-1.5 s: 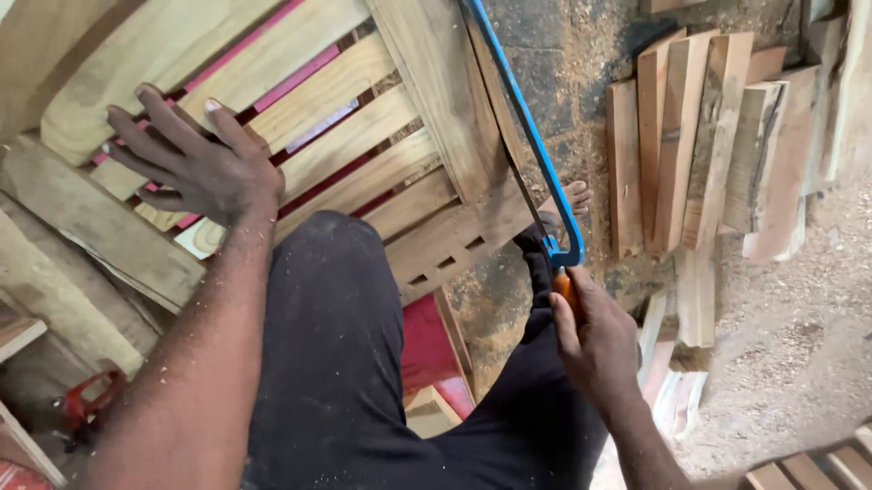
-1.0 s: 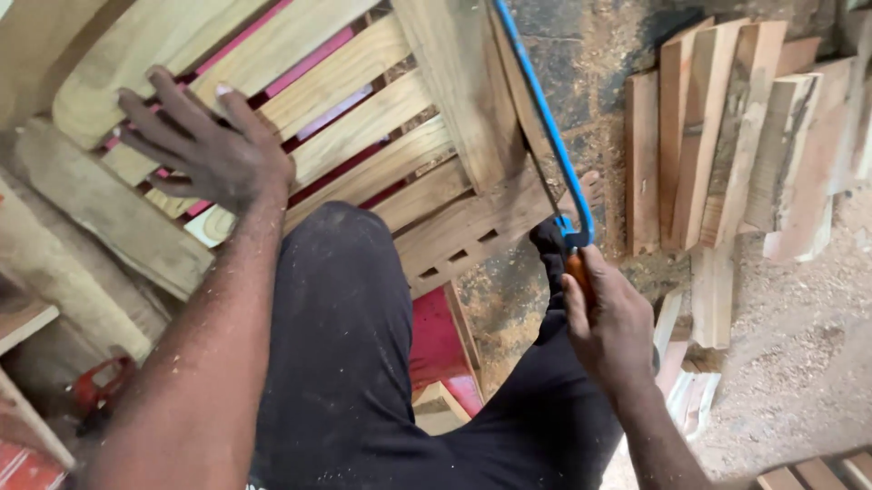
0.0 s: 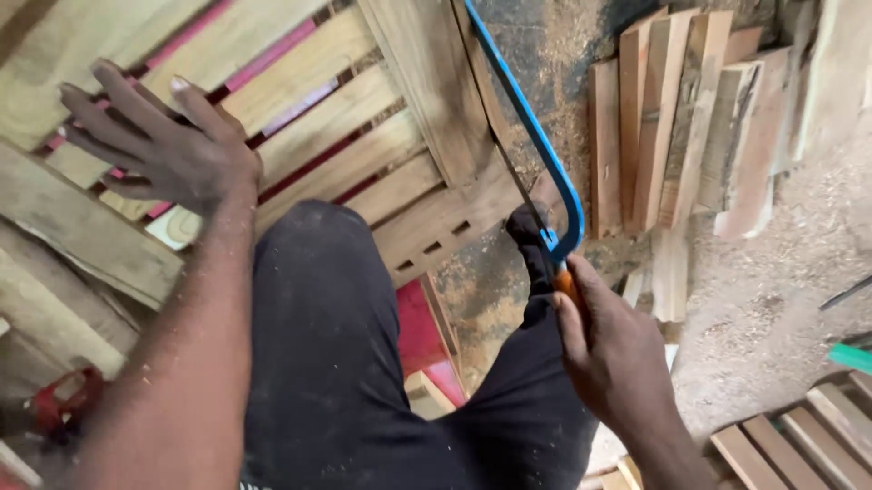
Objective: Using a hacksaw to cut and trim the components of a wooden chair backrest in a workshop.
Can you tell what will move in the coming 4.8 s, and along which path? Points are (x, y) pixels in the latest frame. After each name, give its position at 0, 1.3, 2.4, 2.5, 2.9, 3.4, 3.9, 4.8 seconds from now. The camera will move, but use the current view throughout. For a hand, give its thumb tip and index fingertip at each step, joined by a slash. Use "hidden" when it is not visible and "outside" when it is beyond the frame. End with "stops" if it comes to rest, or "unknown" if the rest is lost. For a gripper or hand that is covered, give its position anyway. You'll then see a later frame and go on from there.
blue hacksaw with orange handle: (526, 150) (537, 157) (527, 138) (524, 146) (519, 135) (534, 148) (545, 120) (508, 135)
slatted wooden chair backrest: (272, 109) (232, 86) (203, 90) (200, 98) (199, 92) (209, 102) (191, 90) (217, 74)
left hand: (177, 97)/(106, 85) (166, 105)/(79, 74) (152, 108)/(71, 82) (161, 102)/(79, 82) (155, 100)/(71, 80) (178, 103)/(112, 95) (149, 98)/(84, 84) (173, 75)/(96, 51)
right hand: (560, 304)/(573, 258) (544, 259)/(554, 201) (539, 245)/(555, 215) (544, 258)/(554, 219) (532, 228)/(549, 211) (567, 281)/(570, 252) (602, 239)/(576, 200) (554, 223)/(563, 203)

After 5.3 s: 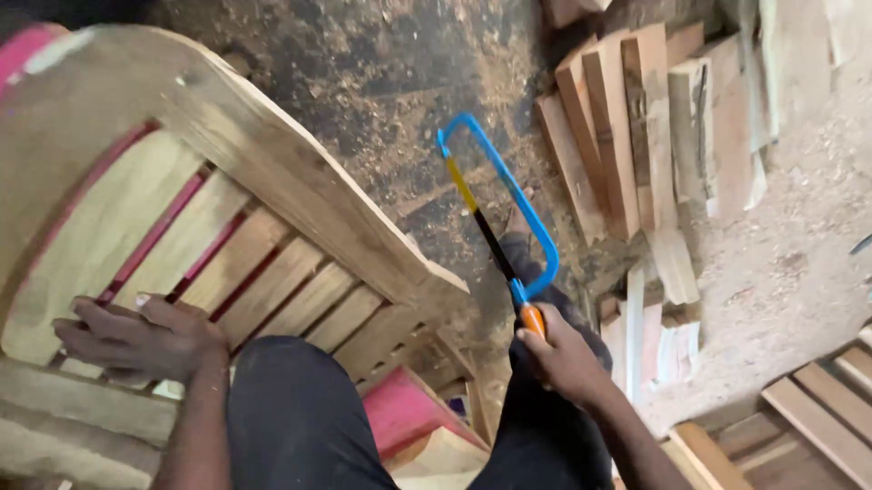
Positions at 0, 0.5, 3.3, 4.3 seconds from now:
blue hacksaw with orange handle: (501, 218) (545, 246) hidden outside
slatted wooden chair backrest: (198, 252) (268, 287) (402, 445) (302, 365)
left hand: (140, 301)/(81, 313) (426, 297)/(422, 271) (644, 446)/(653, 425) (400, 238)/(396, 213)

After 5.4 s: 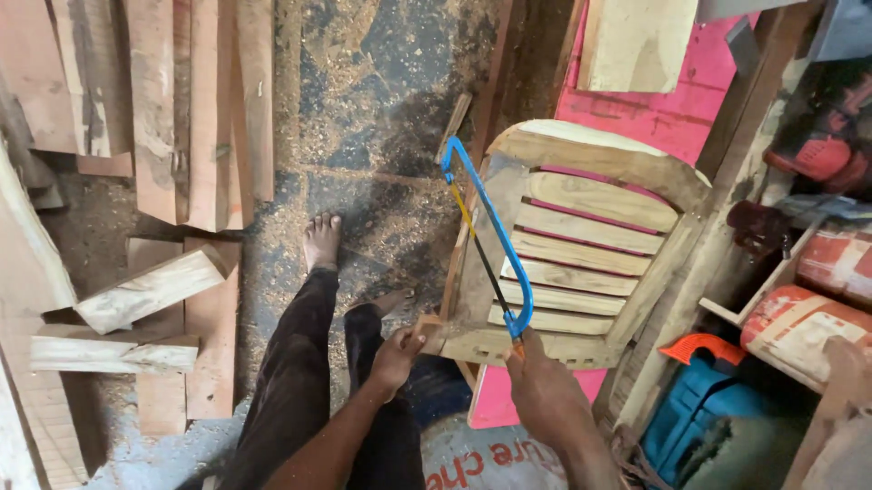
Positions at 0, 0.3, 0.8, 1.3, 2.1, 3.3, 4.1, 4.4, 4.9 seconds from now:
blue hacksaw with orange handle: (490, 245) (477, 228) (468, 262) (462, 247) (470, 276) (460, 278) (469, 299) (463, 296) (458, 291)
slatted wooden chair backrest: (579, 248) (580, 243) (578, 244) (576, 245) (568, 248) (572, 255) (569, 254) (571, 253) (558, 258)
left hand: (424, 338)/(419, 332) (423, 337)/(422, 331) (424, 339)/(422, 332) (422, 339)/(420, 332) (428, 249)/(434, 249) (433, 328)/(435, 327) (432, 225)/(448, 234) (440, 237)/(452, 245) (431, 303)/(435, 294)
right hand: (511, 355)/(527, 331) (489, 320)/(499, 310) (483, 370)/(487, 359) (468, 354)/(479, 331) (471, 377)/(486, 347) (465, 370)/(476, 348) (477, 398)/(490, 364) (475, 399)/(488, 360) (466, 379)/(479, 353)

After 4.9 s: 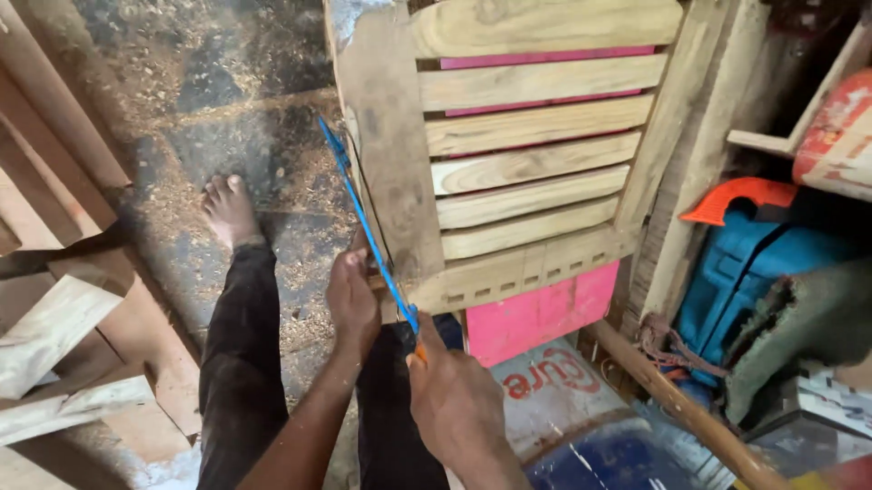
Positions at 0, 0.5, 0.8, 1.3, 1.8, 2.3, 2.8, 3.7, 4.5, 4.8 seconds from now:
blue hacksaw with orange handle: (371, 229) (376, 230) (383, 245) (381, 243) (367, 219) (372, 205) (382, 207) (394, 212) (380, 231) (376, 217)
slatted wooden chair backrest: (525, 129) (534, 115) (532, 114) (532, 119) (518, 128) (528, 120) (499, 125) (503, 139) (522, 132) (502, 145)
left hand: (356, 250)/(366, 234) (374, 246)/(372, 250) (378, 246)/(375, 251) (381, 246)/(383, 254) (378, 244)/(376, 253) (375, 263)/(377, 267) (375, 261)/(370, 279) (374, 267)/(376, 280) stops
right hand: (413, 355)/(429, 309) (412, 366)/(430, 317) (424, 375)/(440, 324) (423, 386)/(437, 340) (419, 368)/(431, 336) (406, 316)/(427, 321) (425, 320)/(444, 337) (407, 323)/(426, 360) (413, 342)/(433, 317) (415, 321)/(426, 335)

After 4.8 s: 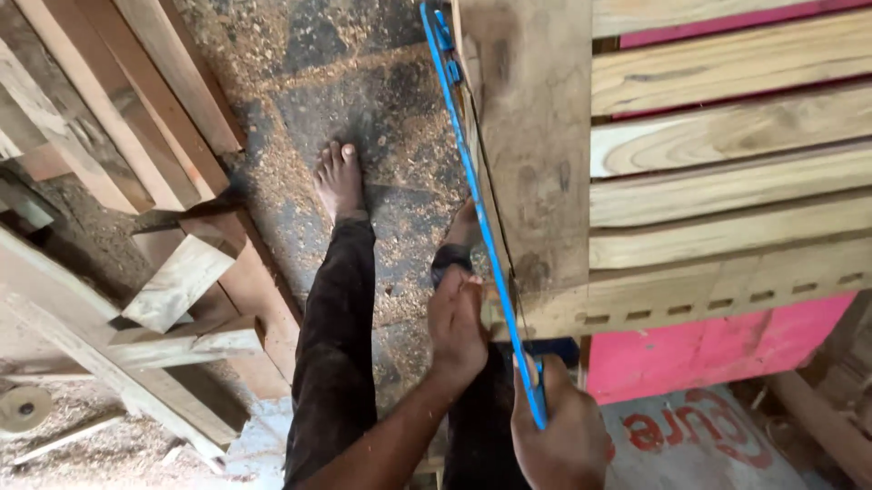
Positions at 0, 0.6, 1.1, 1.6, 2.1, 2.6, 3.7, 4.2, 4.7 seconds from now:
blue hacksaw with orange handle: (484, 218) (479, 294) (475, 198) (490, 187) (508, 9) (855, 73) (808, 125) stops
slatted wooden chair backrest: (695, 122) (727, 130) (736, 129) (768, 100) (840, 13) (804, 41) (743, 45) (739, 59) (736, 73)
thin wooden offcut strip: hidden hidden hidden hidden (473, 229) (473, 217) (419, 222) (260, 151) (260, 151)
left hand: (470, 283)/(475, 301) (459, 275)/(479, 278) (456, 278)/(470, 283) (467, 270)/(475, 285) (512, 312)/(495, 275) (507, 311)/(489, 285) (405, 232)/(452, 216) (466, 302)/(426, 235) (565, 342)/(499, 273)
right hand: (524, 366)/(536, 385) (523, 392)/(528, 389) (511, 362)/(518, 372) (521, 366)/(534, 380) (524, 268)/(527, 273) (727, 289)/(768, 282) (871, 197)/outside unknown

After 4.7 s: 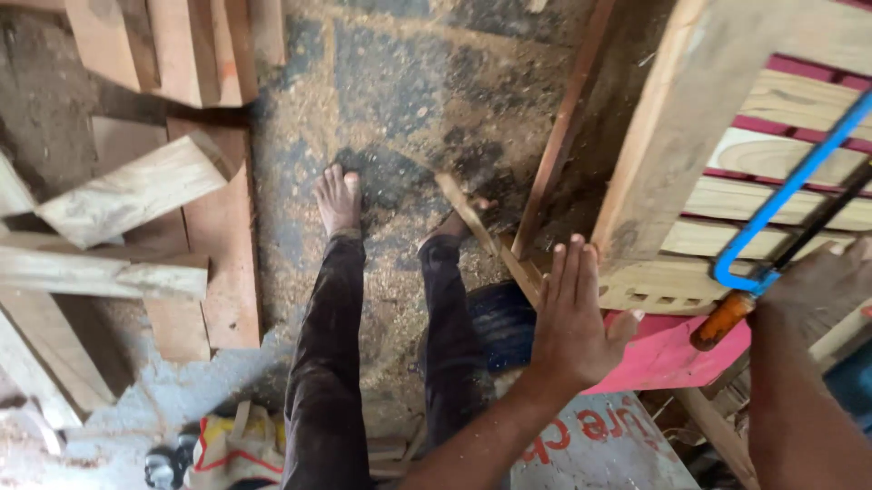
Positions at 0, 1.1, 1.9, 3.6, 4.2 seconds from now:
blue hacksaw with orange handle: (804, 211) (804, 211) (819, 202) hidden hidden
slatted wooden chair backrest: (763, 143) (848, 152) outside hidden hidden
left hand: (638, 316)/(588, 248) (647, 291)/(587, 237) (569, 203)/(536, 201) unknown
right hand: (845, 245)/(866, 238) (845, 274)/outside (764, 357)/(775, 342) unknown

